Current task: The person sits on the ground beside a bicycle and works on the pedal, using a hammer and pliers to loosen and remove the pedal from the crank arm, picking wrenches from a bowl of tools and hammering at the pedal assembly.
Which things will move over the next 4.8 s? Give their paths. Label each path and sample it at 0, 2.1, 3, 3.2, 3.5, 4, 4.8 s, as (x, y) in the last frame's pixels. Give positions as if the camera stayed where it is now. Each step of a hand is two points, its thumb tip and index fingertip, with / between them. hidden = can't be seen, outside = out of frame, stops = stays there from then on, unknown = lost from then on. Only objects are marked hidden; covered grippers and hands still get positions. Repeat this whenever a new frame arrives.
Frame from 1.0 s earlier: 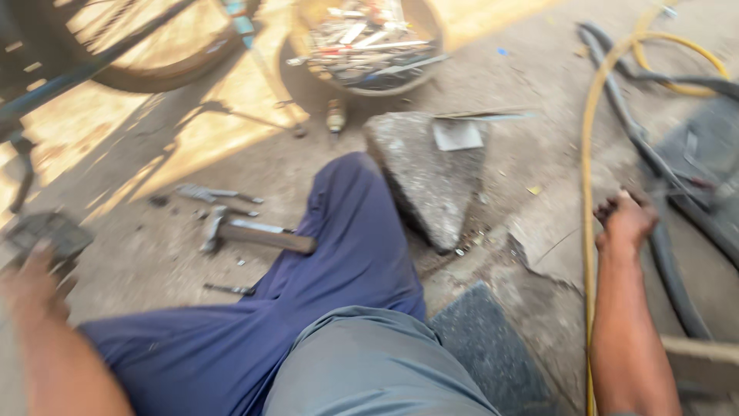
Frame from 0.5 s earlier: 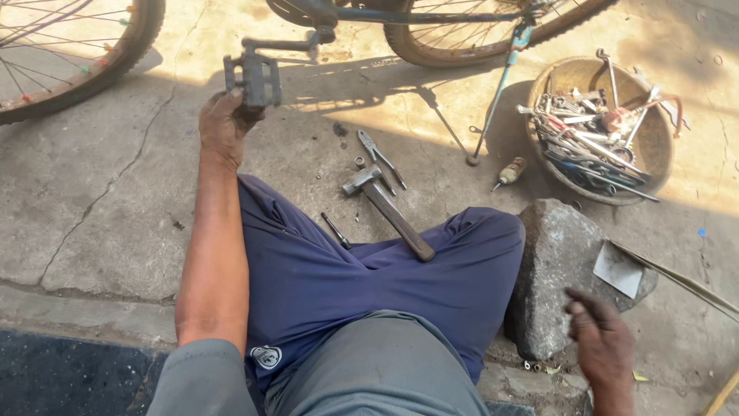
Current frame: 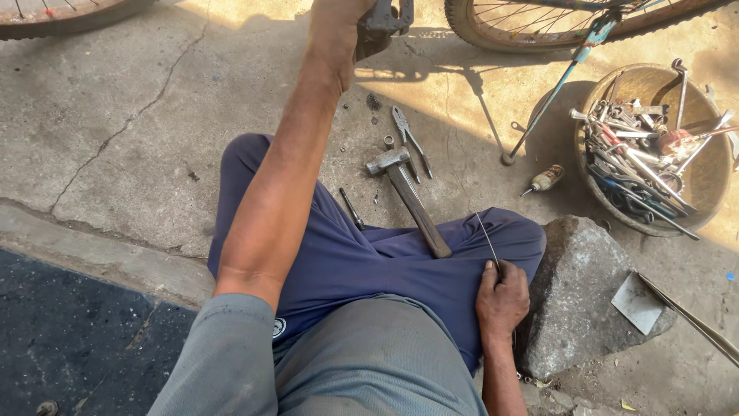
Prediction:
hammer with wooden handle: (410, 201) (410, 201) (410, 213) (427, 198) (440, 105) (433, 102) (431, 166)
black bicycle pedal on crank arm: (376, 23) (318, 71) (334, 85) (335, 77) (341, 71) (352, 63) (328, 2)
long thin metal wire: (487, 239) hidden (499, 228) stops
left hand: outside (348, 118)/(321, 93) (325, 127)/(284, 92) (341, 84)/(301, 62) (373, 24)/outside outside outside
right hand: (489, 264)/(496, 264) (471, 164)/(490, 163) (397, 203)/(397, 202) (418, 187)/(413, 178) (439, 100)/(423, 98) (429, 106)/(416, 103) (416, 160)/(428, 174)

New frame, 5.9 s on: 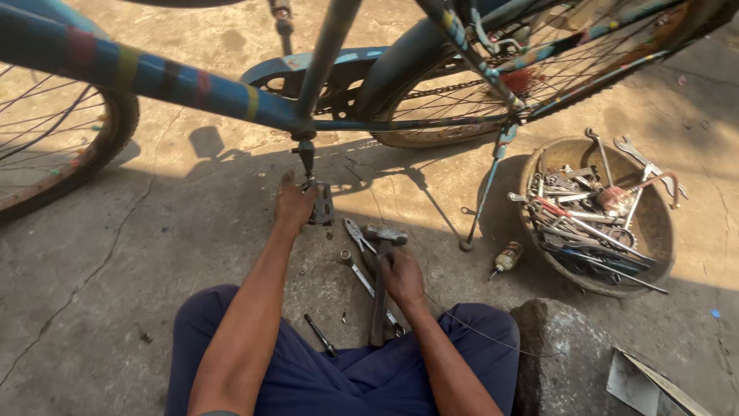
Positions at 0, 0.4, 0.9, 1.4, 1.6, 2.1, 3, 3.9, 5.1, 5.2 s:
hammer with wooden handle: (381, 283) (373, 289) (365, 262) (382, 251) (384, 250) (409, 262) (427, 256) (457, 204) (455, 189) (456, 192)
black metal punch rod: (320, 335) (320, 335) (320, 335) (320, 335) (320, 335) (315, 332) (348, 166) (331, 144) hidden hidden
left hand: (319, 184)/(287, 169) (295, 158)/(289, 150) (289, 144)/(299, 149) (292, 178)/(291, 189) (339, 257)/(330, 256) (347, 351)/(345, 347) (398, 172)/(388, 162) (355, 155)/(359, 152) (352, 155)/(355, 139) (356, 152)/(359, 140)
right hand: (379, 256)/(385, 258) (340, 158)/(335, 160) (357, 274)/(361, 263) (361, 285)/(371, 276) (360, 280)/(369, 276) (394, 263)/(418, 251) (399, 243)/(399, 247) (419, 213)/(428, 198) (403, 195)/(406, 177) (407, 197)/(408, 183)

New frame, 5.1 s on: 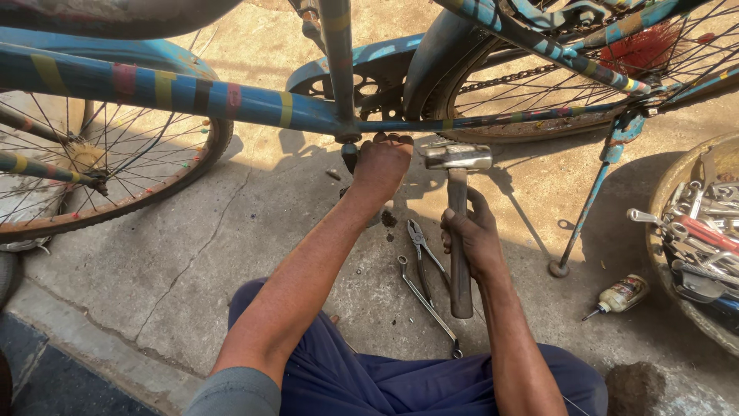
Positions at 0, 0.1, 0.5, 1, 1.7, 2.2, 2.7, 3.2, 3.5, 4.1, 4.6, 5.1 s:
hammer with wooden handle: (458, 225) (463, 229) (475, 254) (454, 259) (419, 215) stops
long thin metal wire: hidden hidden hidden hidden (418, 165) (416, 164) (402, 151) (375, 149) (372, 147) (365, 146) (359, 145) (348, 143)
small metal cotter pin: (333, 174) (333, 174) (333, 174) (315, 168) (293, 159) (270, 142) (286, 145) (294, 143) (296, 143) (301, 140) (304, 142) (315, 144)
left hand: (397, 158)/(401, 141) (401, 155)/(405, 142) (459, 290)/(461, 280) (328, 216)/(331, 214) (318, 171)/(318, 170) (300, 147)/(302, 142) (310, 143)/(316, 138) (315, 144)/(318, 140) (315, 145)/(319, 142) (323, 145)/(327, 141) (319, 146)/(325, 140) (327, 143)/(335, 149)
right hand: (447, 210)/(459, 186) (454, 211)/(464, 193) (468, 236)/(474, 230) (469, 242)/(485, 242) (419, 167)/(427, 164) (423, 177)/(420, 169) (419, 159)/(420, 155) (392, 150)/(391, 151) stops

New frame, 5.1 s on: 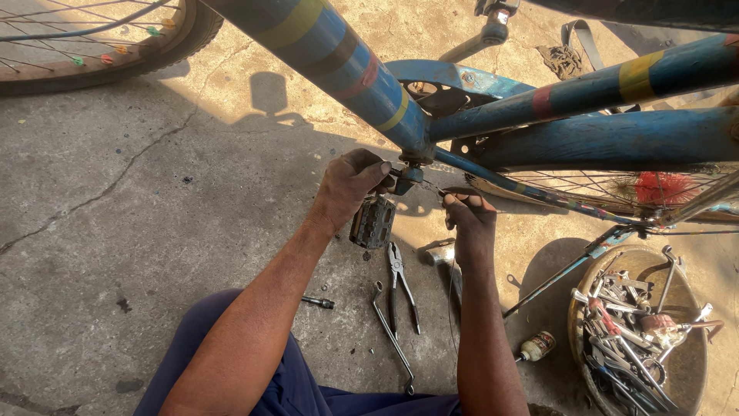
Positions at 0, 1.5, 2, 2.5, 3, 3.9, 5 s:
hammer with wooden handle: (450, 270) (458, 289) (466, 299) (497, 341) (478, 270) (433, 358) (450, 331)
black bicycle pedal on crank arm: (372, 222) (339, 216) (299, 208) (288, 208) (297, 207) (346, 240) (273, 234)
long thin metal wire: (439, 191) hidden (406, 249) (406, 249) (406, 249) hidden hidden
small metal cotter pin: (393, 172) hidden hidden hidden hidden (421, 181) (409, 201)
left hand: (389, 166)/(386, 172) (380, 167)/(410, 188) (398, 166)/(398, 188) (379, 166)/(384, 165) (393, 174)/(386, 174) (398, 200)/(392, 185) (391, 170)/(387, 147)
right hand: (449, 199)/(446, 197) (454, 292)/(465, 290) (456, 295)/(467, 299) (489, 324)/(476, 321) (459, 259)/(469, 250) (424, 301)/(438, 297) (420, 199)/(409, 202)

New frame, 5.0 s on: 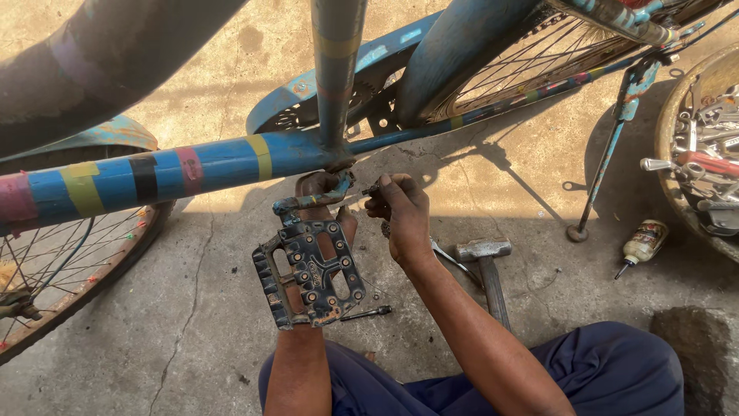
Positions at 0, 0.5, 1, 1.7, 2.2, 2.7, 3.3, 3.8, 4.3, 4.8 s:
hammer with wooden handle: (493, 289) (493, 289) (493, 289) (493, 289) (493, 289) (493, 289) (497, 307) (495, 278) (485, 270) (519, 259)
black bicycle pedal on crank arm: (307, 274) (297, 275) (299, 277) (310, 271) (313, 262) (322, 275) (337, 257) (351, 217) (328, 233) (321, 232)
small metal cotter pin: (373, 190) (375, 179) (359, 167) (360, 169) (356, 171) (357, 173) (371, 168) stops
left hand: (351, 170)/(340, 150) (363, 143)/(352, 124) (353, 137)/(345, 117) (350, 177)/(347, 161) (349, 202)/(341, 187) (347, 196)/(339, 184) (351, 201)/(344, 181) (329, 181)/(337, 174) (309, 207)/(320, 186) (340, 197)/(335, 179)
right hand: (388, 179)/(383, 186) (389, 168)/(387, 180) (369, 156)/(369, 169) (373, 159)/(365, 172) (369, 163)/(364, 169) (365, 167)/(361, 171) (472, 245)/(488, 234) (474, 263)/(477, 269) (446, 206)/(453, 192) (492, 191)/(502, 173)

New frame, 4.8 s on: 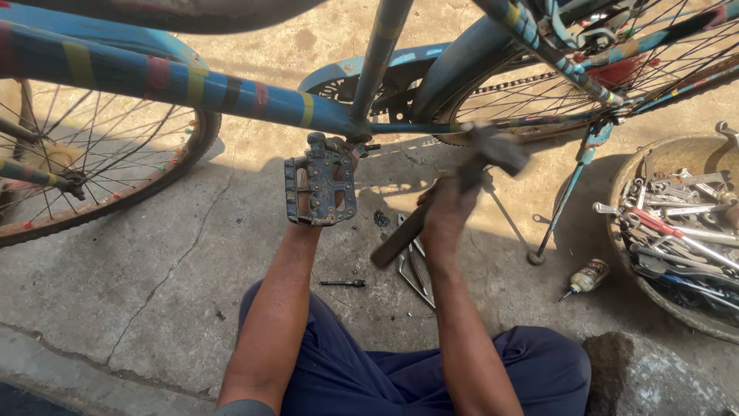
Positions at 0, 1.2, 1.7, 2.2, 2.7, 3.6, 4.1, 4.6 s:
hammer with wooden handle: (448, 194) (457, 346) (457, 362) (459, 350) (463, 353) (461, 352) (463, 353) (504, 241)
black bicycle pedal on crank arm: (320, 188) (329, 182) (304, 200) (352, 179) (350, 166) (324, 263) (340, 188) (341, 194)
left hand: (342, 159)/(342, 146) (300, 145)/(332, 134) (256, 193)/(312, 185) (294, 176)/(346, 155) (370, 180)/(360, 160) outside/(58, 277) (360, 173)/(349, 151) (362, 136)/(360, 125)
right hand: (451, 170)/(462, 162) (445, 302)/(445, 315) (436, 311)/(437, 323) (441, 304)/(442, 314) (446, 303)/(446, 315) (445, 304)/(445, 317) (451, 313)/(447, 319) (487, 220)/(492, 216)

